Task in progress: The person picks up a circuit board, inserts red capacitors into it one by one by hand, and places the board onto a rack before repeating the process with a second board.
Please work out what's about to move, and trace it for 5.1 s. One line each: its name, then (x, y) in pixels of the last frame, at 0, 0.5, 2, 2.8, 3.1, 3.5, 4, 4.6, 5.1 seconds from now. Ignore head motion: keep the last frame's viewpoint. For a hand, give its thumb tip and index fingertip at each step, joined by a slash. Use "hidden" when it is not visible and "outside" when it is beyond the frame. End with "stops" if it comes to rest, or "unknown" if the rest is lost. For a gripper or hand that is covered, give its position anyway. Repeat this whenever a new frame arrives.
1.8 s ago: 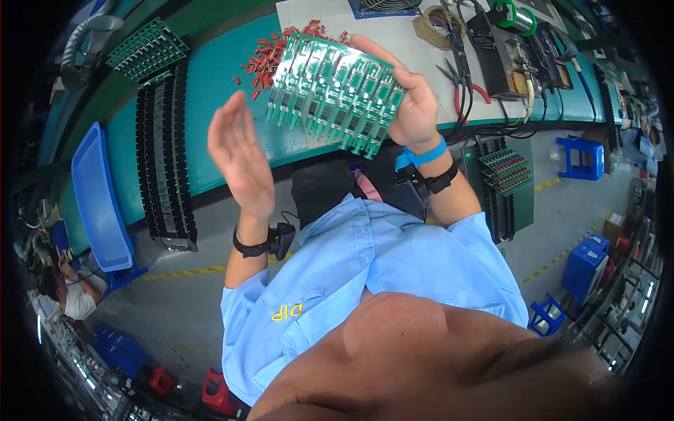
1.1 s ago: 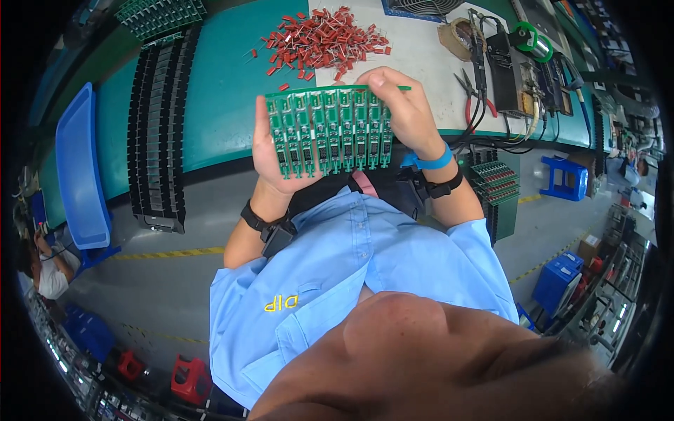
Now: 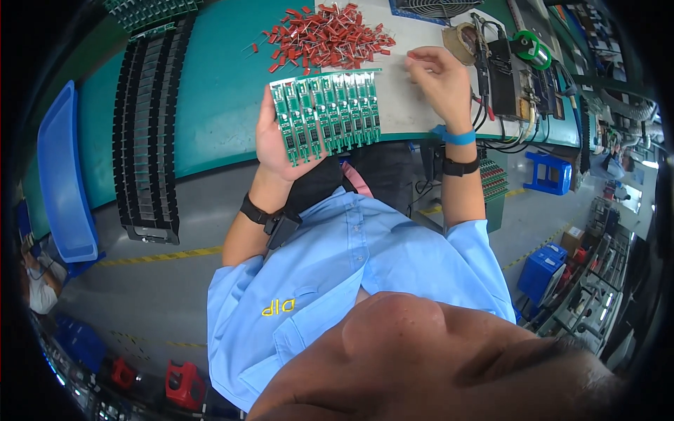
red capacitor: (409, 57) (362, 83) hidden (293, 117) (292, 111) (288, 109) (291, 109) stops
red capacitor: hidden hidden hidden hidden hidden hidden (392, 54) (317, 109) (309, 116)
left hand: (270, 87)/(315, 75) (281, 91)/(328, 85) (286, 86)/(339, 75) (285, 86)/(337, 74) (280, 87)/(335, 73) (276, 86)/(332, 77) (277, 90)/(323, 84) (276, 90)/(327, 86) (281, 89)/(331, 88)
right hand: (407, 62)/(412, 52) (361, 96)/(355, 64) (309, 124)/(300, 108) (304, 129)/(296, 106) (305, 124)/(298, 102) (416, 63)/(416, 53) (397, 55)/(402, 50) (328, 110)/(320, 100) (320, 117)/(315, 109)

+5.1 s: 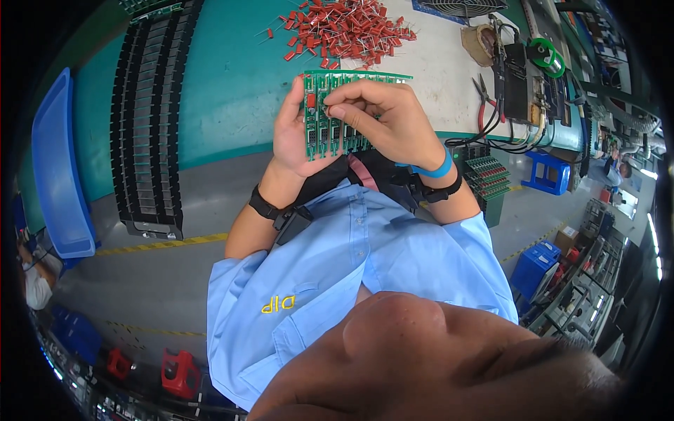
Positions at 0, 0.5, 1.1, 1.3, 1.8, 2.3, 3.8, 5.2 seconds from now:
green circuit board panel: (350, 114) (350, 113) (347, 113) (346, 113) (330, 105) (328, 107) (332, 104) (353, 109)
red capacitor: hidden hidden hidden hidden hidden hidden (412, 44) (351, 107)
right hand: (339, 111)/(334, 102) (340, 111)/(334, 104) (340, 107)/(337, 99) (337, 107)/(333, 100) (328, 103)/(328, 97) (336, 93)/(340, 85) (415, 49)/(416, 39) (363, 109)/(357, 102)

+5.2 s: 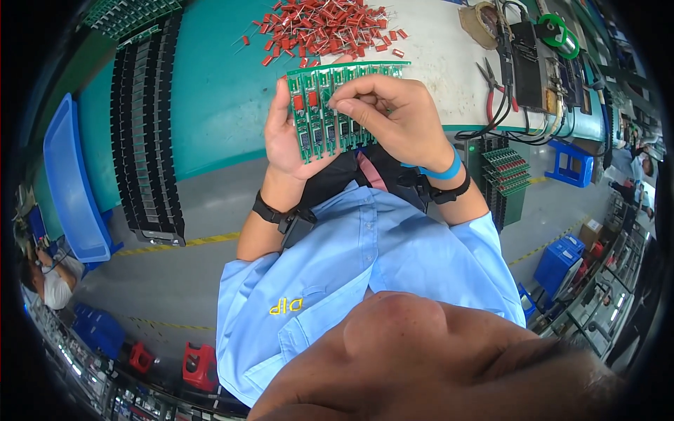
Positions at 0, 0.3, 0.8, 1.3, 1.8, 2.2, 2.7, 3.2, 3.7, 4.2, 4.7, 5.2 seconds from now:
red capacitor: (298, 102) (298, 104) (301, 106) (307, 102) (313, 96) (313, 94) (317, 95) (318, 95) (291, 104) (277, 111) (284, 108) (287, 106)
red capacitor: (313, 99) (313, 100) (315, 103) (319, 99) (323, 94) (324, 92) (328, 93) (328, 94) (306, 100) (291, 106) (298, 105) (301, 102)
red capacitor: (334, 107) (333, 104) (335, 105) (340, 102) (345, 98) (347, 92) (344, 93) (334, 94) (321, 97) (306, 103) (313, 101) (316, 99)
red capacitor: hidden hidden hidden hidden hidden hidden hidden hidden hidden (398, 55) (422, 61) (364, 96)
left hand: (276, 80)/(344, 65) (275, 79)/(347, 62) (275, 82)/(347, 64) (283, 82)/(337, 68) (294, 73)/(348, 59) (297, 71)/(351, 58) (298, 72)/(350, 58) (296, 76)/(349, 71) (271, 82)/(324, 69) (255, 92)/(311, 72) (261, 89)/(312, 72) (265, 85)/(327, 60)
right hand: (346, 109)/(340, 101) (346, 106)/(341, 98) (345, 107)/(341, 98) (349, 103)/(345, 97) (351, 94)/(346, 89) (354, 89)/(350, 84) (349, 92)/(347, 85) (339, 92)/(343, 82) (468, 69)/(467, 64) (413, 60)/(412, 50) (425, 66)/(423, 61) (368, 101)/(357, 85)

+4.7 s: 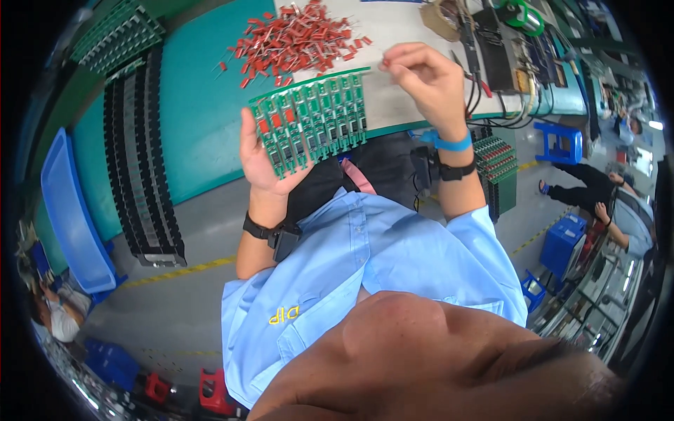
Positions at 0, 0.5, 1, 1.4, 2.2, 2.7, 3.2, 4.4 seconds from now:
red capacitor: (385, 63) (335, 104) (324, 118) (320, 118) (311, 112) (305, 110) (308, 109) hidden
red capacitor: hidden hidden hidden hidden hidden hidden (381, 65) (325, 114)
left hand: (241, 111)/(286, 89) (244, 106)/(297, 76) stops
right hand: (390, 67)/(387, 64) (339, 109)/(327, 96) (329, 113)/(321, 103) (326, 112)/(319, 104) (317, 111)/(314, 103) (380, 49)/(385, 38) (386, 62)/(383, 54) (335, 117)/(328, 106)

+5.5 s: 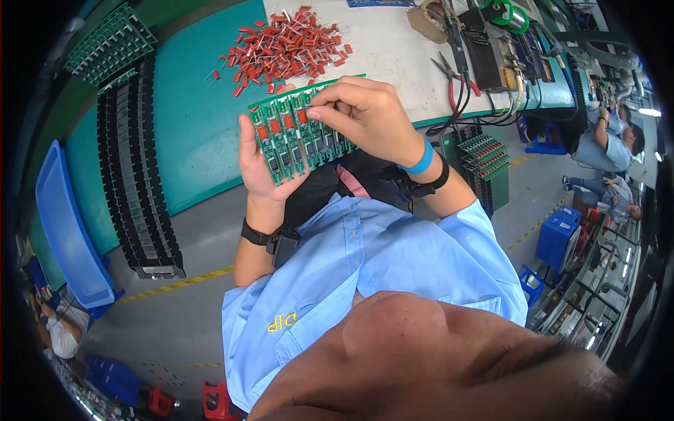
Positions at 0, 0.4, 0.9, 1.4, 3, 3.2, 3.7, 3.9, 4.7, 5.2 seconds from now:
red capacitor: (262, 132) (260, 132) (258, 132) (261, 130) (256, 135) (258, 132) (257, 132) (257, 132) (245, 141) (239, 138)
red capacitor: (275, 126) (273, 126) (271, 126) (274, 125) (269, 130) (270, 127) (270, 128) (270, 128) (258, 137) (253, 135)
red capacitor: (289, 121) (287, 121) (285, 121) (288, 120) (282, 126) (284, 123) (284, 124) (282, 125) (271, 133) (267, 131)
red capacitor: (302, 117) (300, 116) (299, 116) (302, 115) (296, 121) (299, 118) (297, 120) (297, 120) (286, 128) (281, 128)
red capacitor: (312, 113) (313, 113) (311, 112) (315, 111) (308, 116) (311, 115) (307, 118) (306, 120) (299, 125) (295, 125)
red capacitor: hidden hidden (344, 49) (339, 114) (322, 117) (326, 112) (321, 115) (319, 117) (312, 122) (309, 122)
left hand: (239, 116)/(291, 85) (238, 118)/(289, 85) (236, 116)/(288, 83) (236, 115)/(290, 84) (235, 118)/(289, 87) (236, 116)/(288, 85) (236, 118)/(286, 86) (234, 117)/(284, 85) (231, 126)/(278, 92) (224, 126)/(279, 89)
right hand: (315, 116)/(315, 104) (348, 69)/(352, 59) (353, 52)/(351, 41) (351, 112)/(343, 107) (337, 115)/(332, 108) (330, 116)/(332, 103) (319, 117)/(326, 87) (322, 115)/(327, 89) (344, 93)/(333, 91) (339, 92)/(327, 90)

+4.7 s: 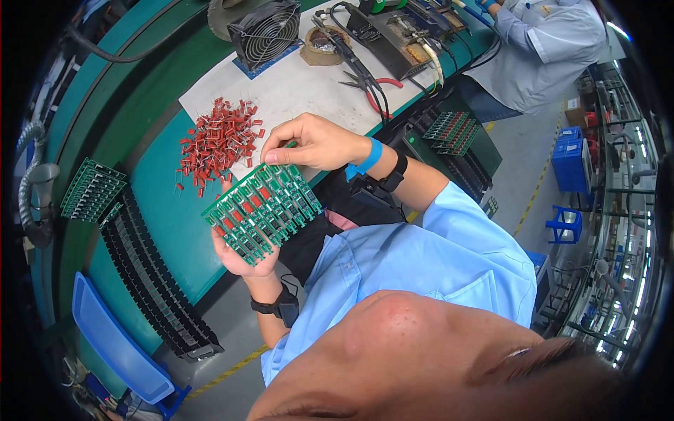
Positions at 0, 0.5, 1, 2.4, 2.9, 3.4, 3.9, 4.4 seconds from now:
red capacitor: hidden hidden (258, 122) (285, 154) (276, 177) (276, 180) (269, 178) hidden
right hand: (268, 162)/(264, 162) (264, 163)/(259, 164) (272, 130)/(265, 130) (291, 152)/(281, 147) (283, 176)/(275, 172) (281, 177)/(274, 172) (275, 178)/(270, 172) (260, 108)/(260, 101)

